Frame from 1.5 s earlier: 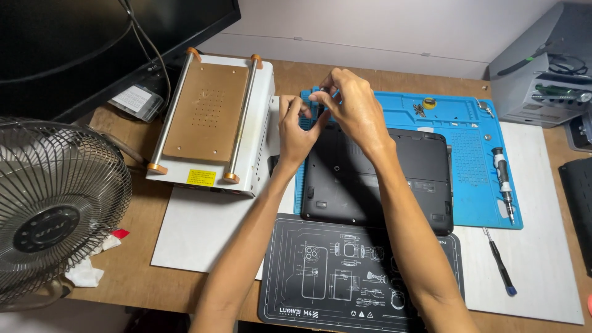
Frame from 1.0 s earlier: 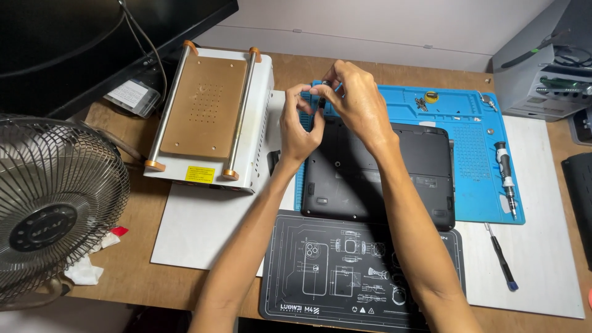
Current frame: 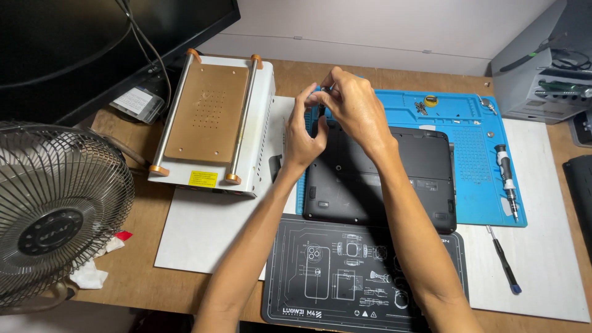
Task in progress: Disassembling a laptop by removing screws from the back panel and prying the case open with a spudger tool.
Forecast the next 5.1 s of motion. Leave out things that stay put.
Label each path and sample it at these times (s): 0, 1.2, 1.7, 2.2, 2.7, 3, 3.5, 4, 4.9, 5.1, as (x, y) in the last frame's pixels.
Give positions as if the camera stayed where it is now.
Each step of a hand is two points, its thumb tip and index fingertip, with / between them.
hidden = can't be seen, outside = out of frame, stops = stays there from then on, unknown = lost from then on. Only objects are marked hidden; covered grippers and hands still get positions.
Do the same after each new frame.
black precision screwdriver: (323, 105) (321, 105) (325, 98) (332, 95) (333, 95) (334, 95) (335, 95) (360, 83) stops
left hand: (324, 119)/(315, 85) (322, 118)/(314, 85) (325, 114)/(322, 99) (324, 111)/(325, 108) (324, 112)/(324, 110) (324, 111)/(325, 111) stops
right hand: (312, 97)/(323, 90) (313, 96)/(323, 89) (321, 86)/(328, 81) (328, 79)/(335, 76) (330, 80)/(336, 76) (333, 81)/(337, 77) (337, 87)/(339, 80) (362, 72)/(364, 73) stops

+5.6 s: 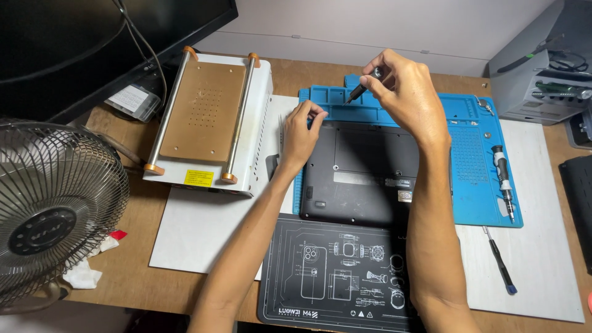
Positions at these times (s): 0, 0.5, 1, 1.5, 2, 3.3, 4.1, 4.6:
black precision screwdriver: (361, 88) (370, 87) (371, 94) (367, 104) (399, 110) (387, 115) (417, 121) (405, 129)
left hand: (325, 112)/(321, 116) (318, 105)/(321, 105) (311, 110)/(321, 106) (313, 116)/(321, 117) stops
right hand: (363, 78)/(366, 77) (372, 75)/(375, 76) (371, 87)/(375, 88) (372, 97)/(370, 99) (412, 104)/(404, 107) (389, 110)/(392, 108) (427, 113)/(425, 121) (414, 119)/(417, 124)

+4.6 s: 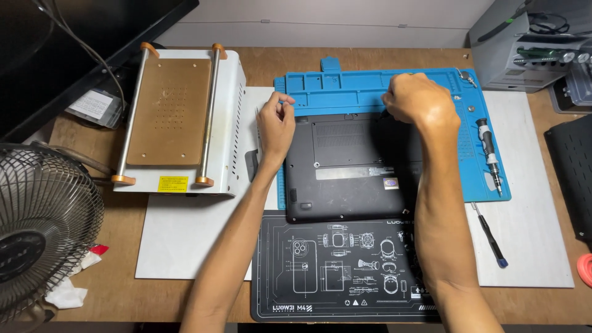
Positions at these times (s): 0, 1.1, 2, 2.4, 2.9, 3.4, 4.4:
black precision screwdriver: (386, 111) (385, 107) (391, 106) (392, 106) (394, 105) (394, 106) (361, 87)
left hand: (286, 107)/(293, 107) (287, 107)/(293, 107) (287, 107)/(294, 107) (287, 107)/(293, 108) (287, 107)/(294, 107) (287, 107)/(294, 107) (301, 107)/(307, 107)
right hand: (394, 100)/(397, 105) (378, 107)/(388, 97) (388, 109)/(389, 96) (383, 109)/(388, 94) (387, 111)/(389, 94) (386, 109)/(387, 97) (356, 88)/(359, 84)

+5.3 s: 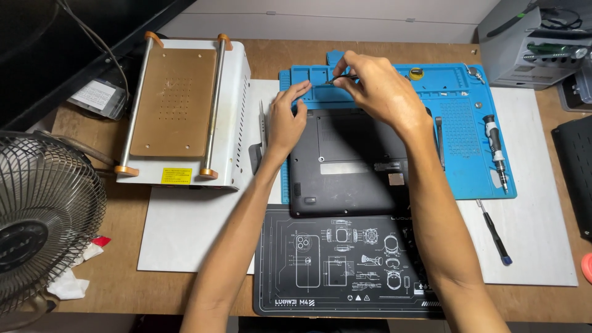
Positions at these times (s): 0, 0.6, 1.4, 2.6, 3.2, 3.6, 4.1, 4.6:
black precision screwdriver: (344, 79) (427, 78) (454, 97) (460, 95) (455, 88) (451, 90) stops
left hand: (302, 101)/(310, 82) (300, 102)/(310, 82) (290, 92)/(304, 80) outside/(325, 289) (285, 224)/(337, 207) (282, 202)/(322, 192) (315, 204)/(332, 190) (332, 218)/(343, 191)
right hand: (338, 81)/(340, 78) (417, 79)/(415, 80) (439, 96)/(446, 100) (443, 93)/(455, 100) (436, 85)/(460, 80) (439, 94)/(447, 85) (441, 91)/(450, 82) (438, 92)/(451, 81)

